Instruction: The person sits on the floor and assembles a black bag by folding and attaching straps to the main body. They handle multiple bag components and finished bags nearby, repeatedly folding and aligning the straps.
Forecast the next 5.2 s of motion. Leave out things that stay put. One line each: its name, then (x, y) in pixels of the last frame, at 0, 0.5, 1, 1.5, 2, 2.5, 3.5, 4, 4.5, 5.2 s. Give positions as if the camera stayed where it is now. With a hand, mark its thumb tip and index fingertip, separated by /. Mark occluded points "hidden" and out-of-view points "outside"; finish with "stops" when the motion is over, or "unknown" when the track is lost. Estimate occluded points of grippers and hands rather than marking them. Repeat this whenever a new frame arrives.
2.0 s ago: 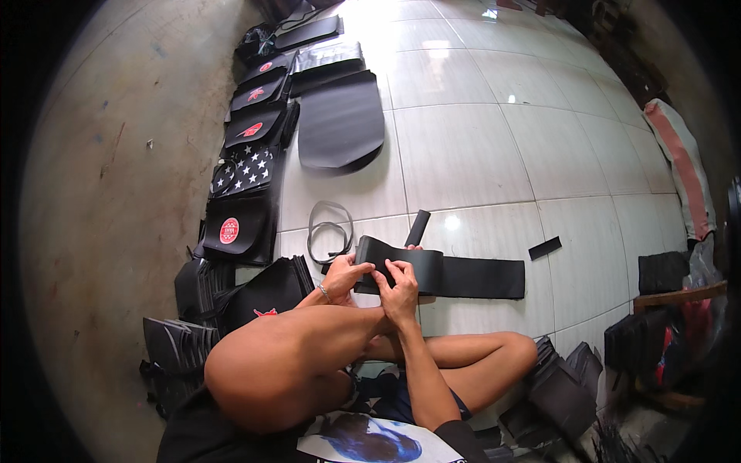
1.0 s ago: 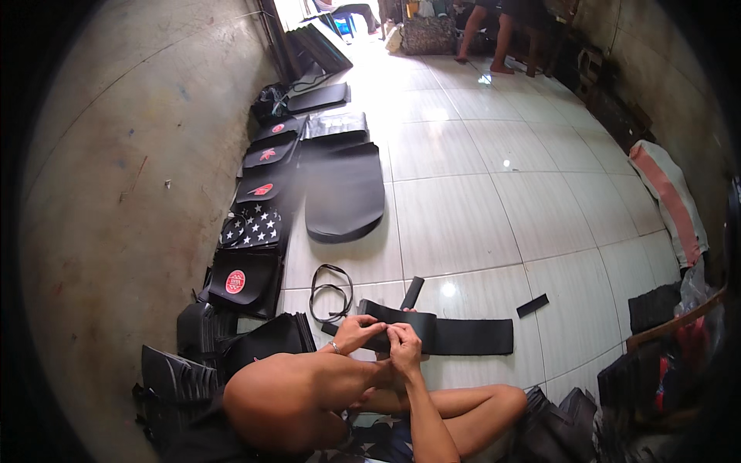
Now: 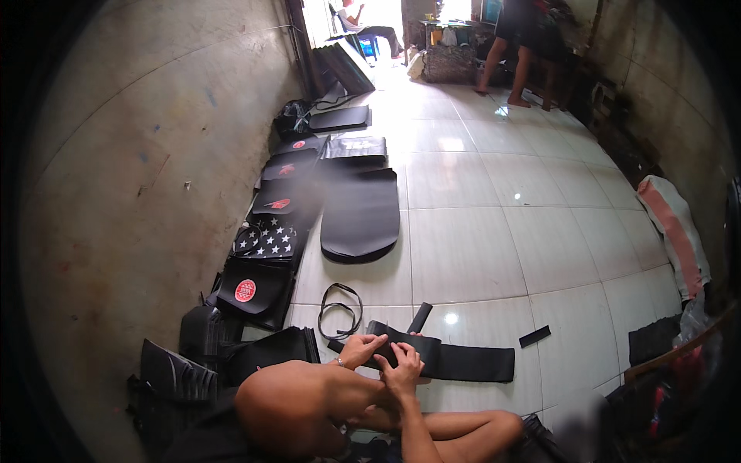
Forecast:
left hand: (384, 337)/(384, 344) (376, 346)/(366, 320) (382, 347)/(377, 337) (382, 345)/(386, 337) (385, 345)/(376, 346) (381, 341)/(365, 352) (375, 347)/(383, 341) (381, 345)/(367, 317) (373, 346)/(374, 326) (382, 345)/(380, 337)
right hand: (382, 355)/(394, 347) (530, 381)/(532, 380) (382, 355)/(389, 345) (406, 347)/(405, 346) (389, 353)/(392, 348) (495, 357)/(494, 358) (481, 360)/(486, 356) (409, 348)/(409, 348) (456, 353)/(454, 354) (382, 354)/(392, 345)

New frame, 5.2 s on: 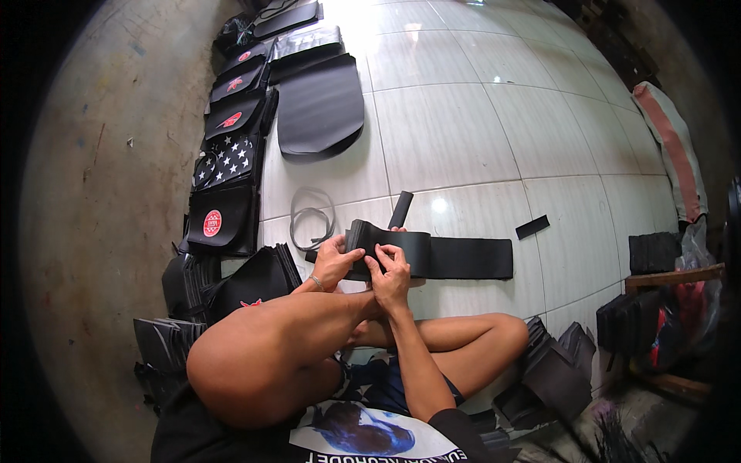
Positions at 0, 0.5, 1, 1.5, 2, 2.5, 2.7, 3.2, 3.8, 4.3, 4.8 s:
stack of long black leather strips: (419, 255) (421, 253) (420, 251) (425, 251) (417, 255) (421, 253) (421, 254) (416, 254) (413, 257) (409, 254) (401, 255)
left hand: (364, 250)/(360, 240) (366, 250)/(367, 246) (369, 247)/(350, 262) (360, 244)/(362, 252) (357, 257)/(360, 231) (357, 249)/(355, 228) (358, 248)/(358, 229) (360, 250)/(357, 241) (336, 254)/(337, 245) (335, 253)/(338, 251) (333, 247)/(337, 247)
right hand: (365, 260)/(376, 247) (382, 253)/(385, 252) (402, 250)/(402, 250) (385, 257)/(401, 244) (523, 262)/(528, 265) (380, 260)/(393, 247) (370, 255)/(386, 239) (365, 257)/(377, 244) (365, 259)/(372, 246) (336, 262)/(345, 243) (429, 238)/(428, 236)

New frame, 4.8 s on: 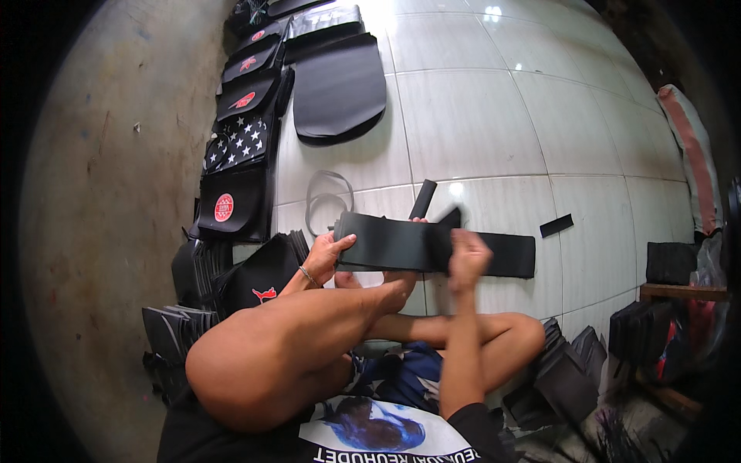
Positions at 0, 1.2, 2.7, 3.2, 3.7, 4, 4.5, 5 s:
stack of long black leather strips: (424, 247) (433, 247) (435, 247) (430, 246) (430, 246) (425, 246) (437, 247) (440, 247)
left hand: (353, 235)/(357, 234) (357, 234)/(360, 222) (371, 237)/(369, 240) (356, 233)/(360, 239) (364, 242)/(369, 236) (362, 240)/(356, 217) (370, 240)/(367, 231) (359, 239)/(369, 238)
right hand: (454, 231)/(453, 229) (377, 229)/(374, 221) (378, 244)/(383, 237) (468, 239)/(475, 233) (476, 243)/(471, 249) (437, 235)/(442, 230) (379, 241)/(381, 233) (395, 237)/(395, 234)

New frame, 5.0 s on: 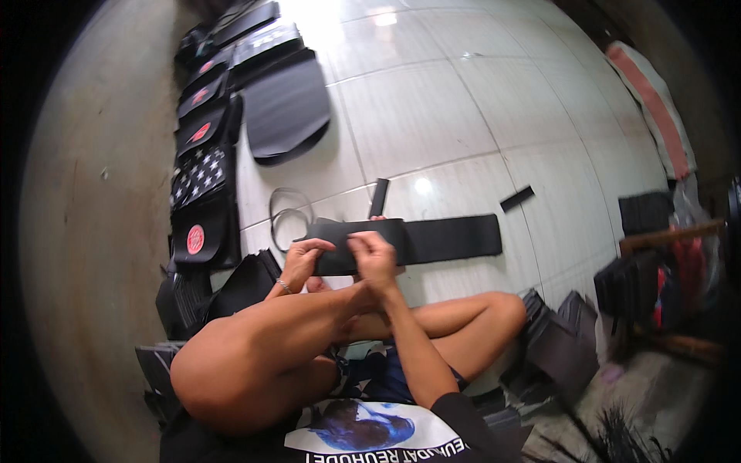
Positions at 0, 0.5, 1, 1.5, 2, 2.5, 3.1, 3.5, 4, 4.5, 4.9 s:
left hand: (320, 248)/(329, 246) (336, 239)/(329, 250) (325, 238)/(328, 249) (328, 250)/(329, 235) (325, 238)/(316, 219) (332, 241)/(335, 253) (319, 243)/(320, 257) (323, 245)/(325, 254) (322, 243)/(325, 251) (321, 244)/(321, 253) (334, 241)/(333, 249)
right hand: (353, 240)/(352, 237) (346, 244)/(347, 242) (362, 243)/(374, 232) (508, 243)/(518, 243) (333, 250)/(351, 241) (342, 250)/(348, 251) (410, 237)/(417, 241) (341, 245)/(354, 228) (374, 236)/(375, 235) (340, 251)/(351, 235) (362, 236)/(361, 236)

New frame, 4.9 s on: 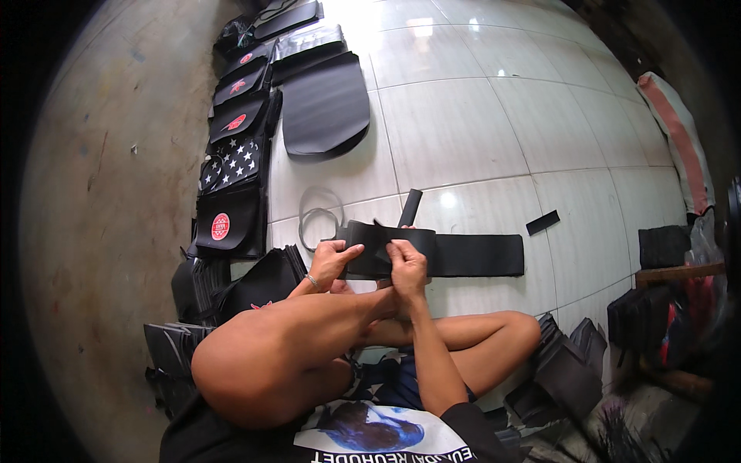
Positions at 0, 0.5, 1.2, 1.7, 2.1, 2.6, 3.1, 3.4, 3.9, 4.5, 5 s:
left hand: (362, 246)/(360, 253) (351, 248)/(350, 253) (352, 247)/(349, 253) (356, 246)/(353, 255) (341, 243)/(341, 253) (350, 244)/(347, 254) (371, 242)/(361, 258) (355, 244)/(351, 233) (355, 244)/(344, 255) (363, 245)/(355, 258) (361, 246)/(349, 263)
right hand: (390, 243)/(389, 243) (400, 246)/(406, 242) (365, 256)/(375, 243) (395, 249)/(394, 251) (463, 248)/(467, 242) (441, 248)/(447, 243) (374, 256)/(382, 257) (379, 253)/(381, 254) (382, 255)/(392, 265) (370, 262)/(385, 253) (372, 254)/(377, 261)

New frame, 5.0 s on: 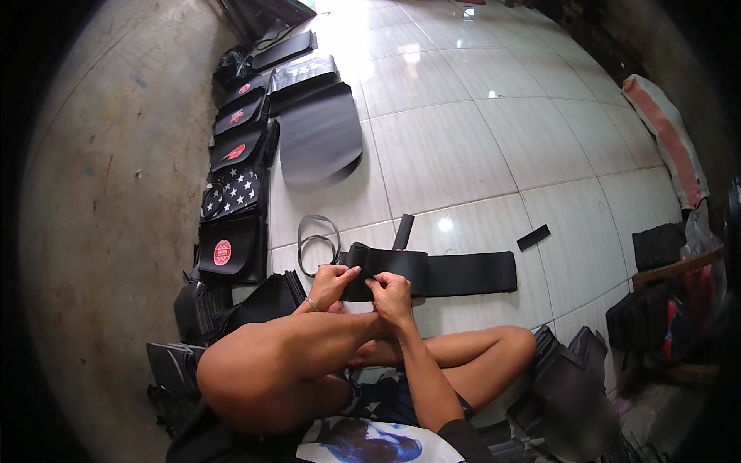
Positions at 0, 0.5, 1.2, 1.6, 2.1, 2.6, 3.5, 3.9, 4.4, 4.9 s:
left hand: (359, 268)/(347, 286) (361, 269)/(349, 284) (359, 272)/(351, 284) (352, 272)/(348, 283) (356, 270)/(358, 274) (352, 279)/(352, 274) (366, 264)/(369, 277) (366, 276)/(364, 276) (360, 269)/(362, 270) (365, 271)/(362, 276)
right hand: (369, 276)/(374, 283) (514, 273)/(520, 277) (367, 281)/(371, 275) (517, 260)/(527, 257) (387, 275)/(391, 273) (450, 270)/(454, 263) (362, 293)/(374, 278) (366, 285)/(376, 277) (488, 276)/(487, 275) (367, 278)/(379, 270)

